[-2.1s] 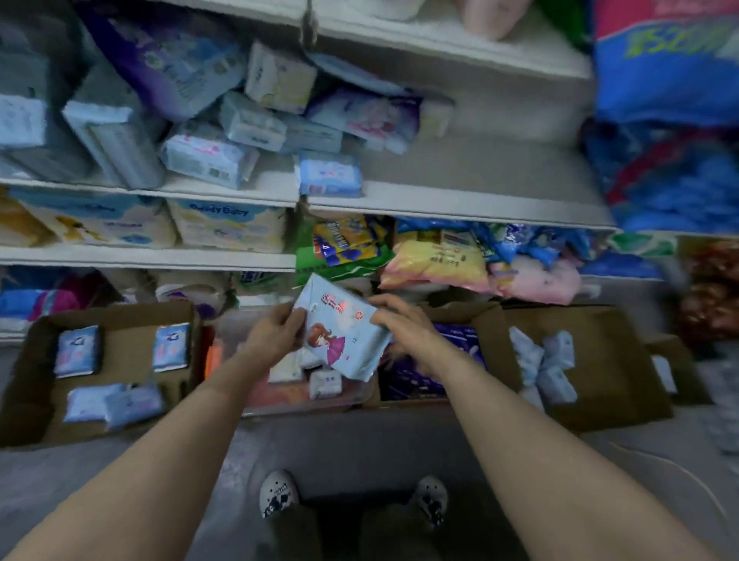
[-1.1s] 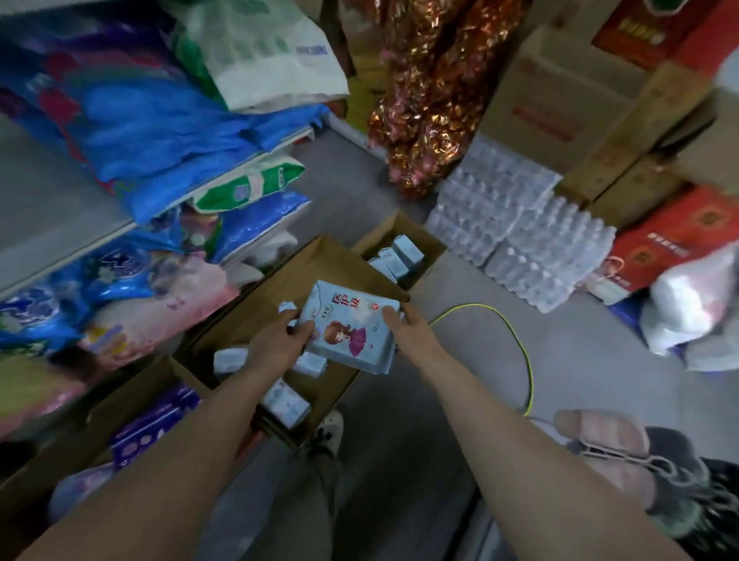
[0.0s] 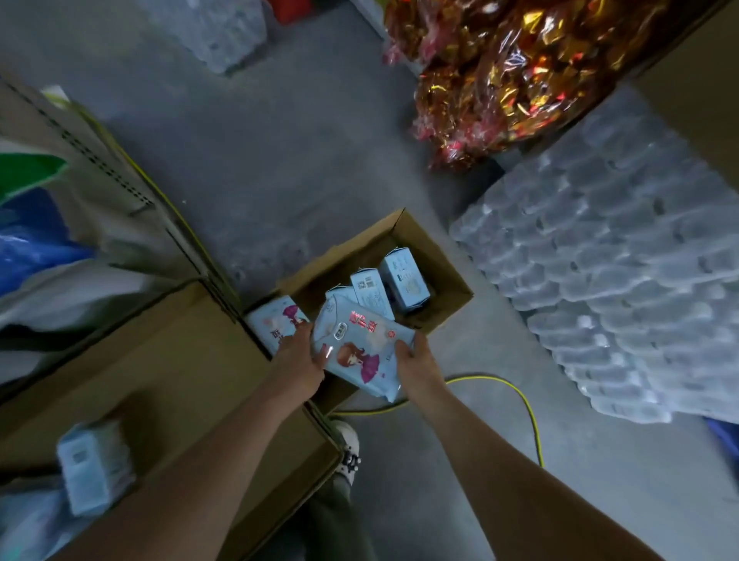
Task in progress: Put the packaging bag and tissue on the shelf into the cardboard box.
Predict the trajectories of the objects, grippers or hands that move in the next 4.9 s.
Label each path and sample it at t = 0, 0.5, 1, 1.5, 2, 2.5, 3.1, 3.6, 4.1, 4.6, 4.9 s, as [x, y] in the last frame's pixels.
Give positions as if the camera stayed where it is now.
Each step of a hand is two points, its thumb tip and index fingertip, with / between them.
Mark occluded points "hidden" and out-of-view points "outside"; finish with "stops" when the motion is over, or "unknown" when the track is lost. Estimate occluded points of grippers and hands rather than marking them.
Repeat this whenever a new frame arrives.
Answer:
light blue tissue pack with cartoon girl: [361, 348] [348, 336] [353, 344] [353, 344] [353, 344] hidden hidden hidden hidden hidden hidden
left hand: [332, 345]/[320, 329] [327, 319]/[330, 300] [295, 322]/[300, 297] unknown
right hand: [399, 339]/[405, 334] [376, 330]/[372, 321] [356, 322]/[344, 297] unknown

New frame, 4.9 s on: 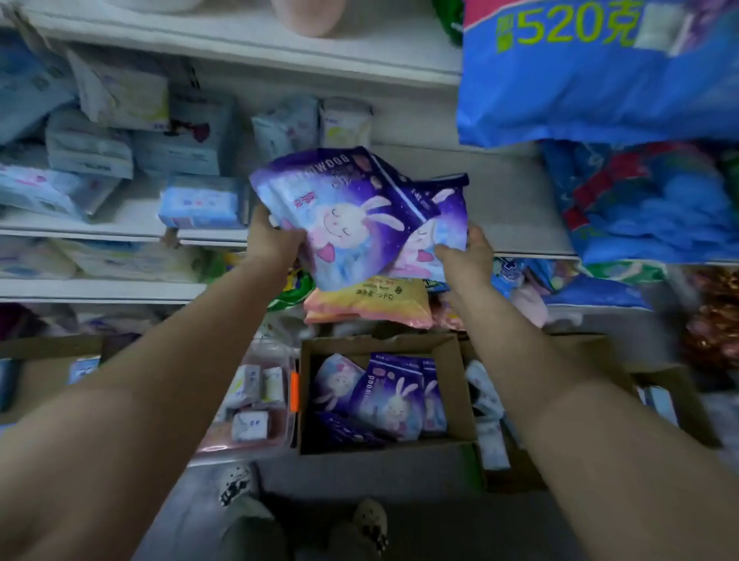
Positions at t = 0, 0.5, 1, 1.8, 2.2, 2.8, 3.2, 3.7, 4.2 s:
purple rabbit-print bag: [333, 217] [359, 362] [356, 395] stops
purple rabbit-print bag: [430, 231] [457, 364] [442, 392] stops
small blue tissue pack: [203, 204] [203, 204] [203, 204] [235, 208] [245, 212] [235, 290] [189, 362] [49, 384] [86, 358]
pale blue leaf-print tissue pack: [285, 127] [285, 127] [285, 127] [279, 135] [291, 138] [289, 258] [218, 351] [68, 363] [207, 359]
left hand: [299, 240]/[287, 215] [325, 384]/[331, 361] [341, 355]/[334, 318] [222, 216]/[214, 180] [223, 214]/[212, 177] [234, 314]/[195, 291] [158, 405]/[118, 384] outside [163, 379]/[173, 341]
right hand: [439, 250]/[447, 229] [498, 375]/[490, 361] [439, 354]/[433, 331] [267, 147]/[272, 107] [269, 144]/[279, 128] [285, 277]/[303, 229] [217, 374]/[223, 317] [52, 383]/[76, 329] [205, 395]/[232, 337]

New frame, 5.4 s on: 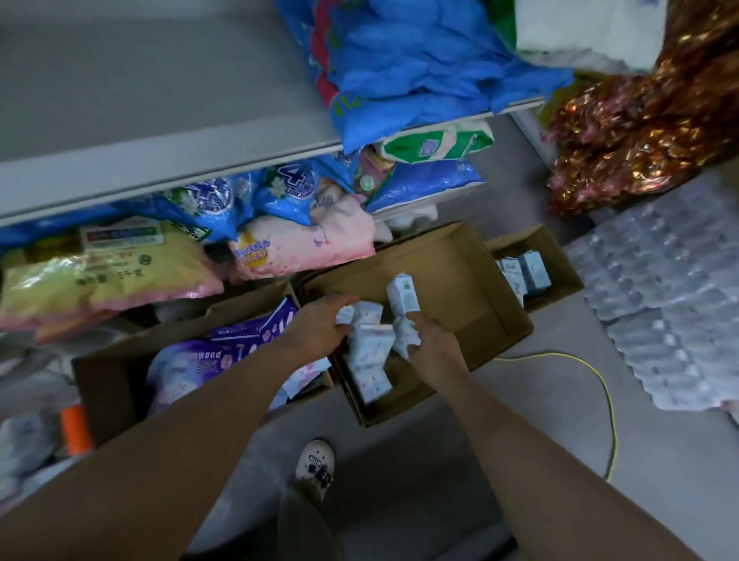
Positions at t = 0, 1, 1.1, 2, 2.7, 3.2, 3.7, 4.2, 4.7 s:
left hand: [344, 325]/[354, 297] outside outside outside outside outside outside outside outside
right hand: [410, 343]/[410, 312] outside outside outside outside outside outside outside outside

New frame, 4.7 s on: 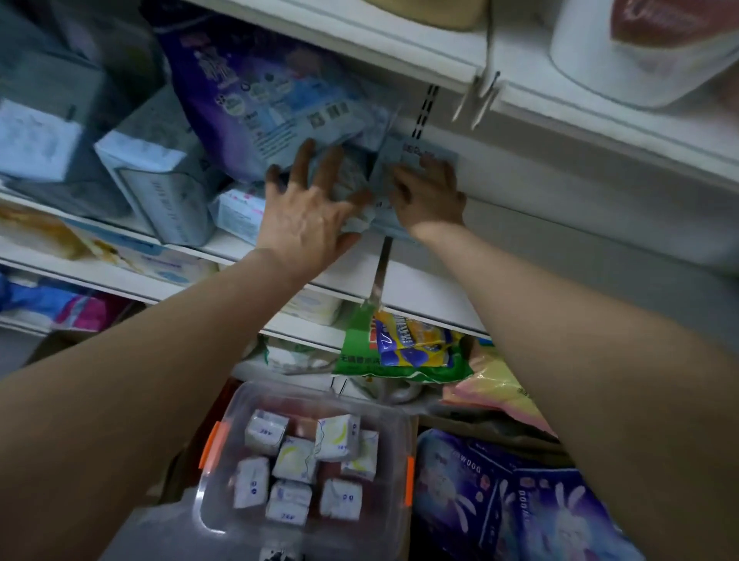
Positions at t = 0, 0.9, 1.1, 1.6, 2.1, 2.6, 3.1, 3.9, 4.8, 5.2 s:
pale blue leaf-print tissue pack: [350, 191] [377, 248] [381, 257] [405, 288] [511, 358] [621, 485] [617, 552] stops
light blue tissue pack with cartoon girl: [410, 183] [471, 252] [468, 269] [526, 338] outside outside outside outside outside hidden
left hand: [358, 234]/[367, 193] [389, 289]/[374, 234] [407, 296]/[390, 244] [449, 349]/[429, 297] [654, 497]/[632, 421] outside outside outside outside outside
right hand: [392, 183]/[388, 165] [486, 261]/[525, 261] [474, 270]/[499, 279] [541, 343]/[579, 323] outside outside outside outside outside outside

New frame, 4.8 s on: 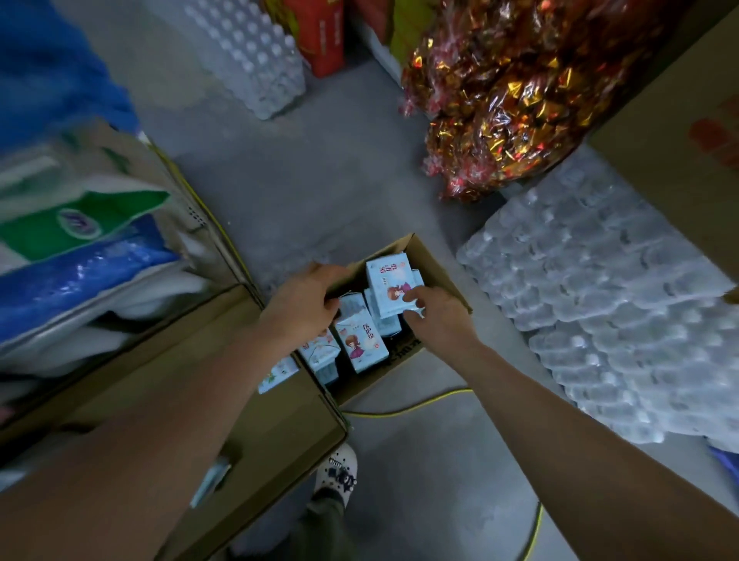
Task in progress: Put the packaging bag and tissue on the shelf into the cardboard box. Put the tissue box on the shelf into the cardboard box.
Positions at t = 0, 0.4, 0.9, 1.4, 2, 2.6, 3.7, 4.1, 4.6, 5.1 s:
left hand: [335, 296]/[346, 267] [75, 407]/[75, 354] unknown
right hand: [405, 306]/[409, 291] [212, 382]/[205, 336] unknown

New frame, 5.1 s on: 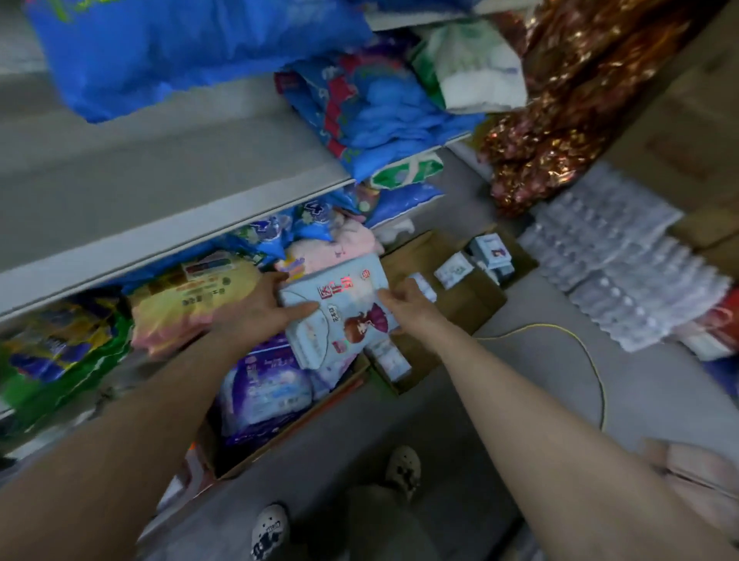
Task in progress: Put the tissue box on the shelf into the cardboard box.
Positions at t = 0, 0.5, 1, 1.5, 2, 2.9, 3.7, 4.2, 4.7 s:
large light blue tissue pack with cartoon girl: [338, 310] [544, 258] [574, 233] [543, 247] [527, 260] [523, 266] [523, 266] hidden hidden
left hand: [320, 308]/[293, 281] [541, 242]/[519, 246] [566, 218]/[545, 225] [532, 239]/[523, 243] [520, 262]/[515, 267] [546, 208]/[542, 207] [548, 157]/[541, 147] [469, 271]/[457, 255] [248, 426]/[217, 414]
right hand: [374, 286]/[385, 294] [577, 263]/[577, 260] [599, 237]/[598, 240] [560, 244]/[560, 247] [539, 256]/[540, 255] [555, 212]/[548, 208] [560, 145]/[545, 138] [480, 230]/[459, 226] [272, 352]/[232, 358]

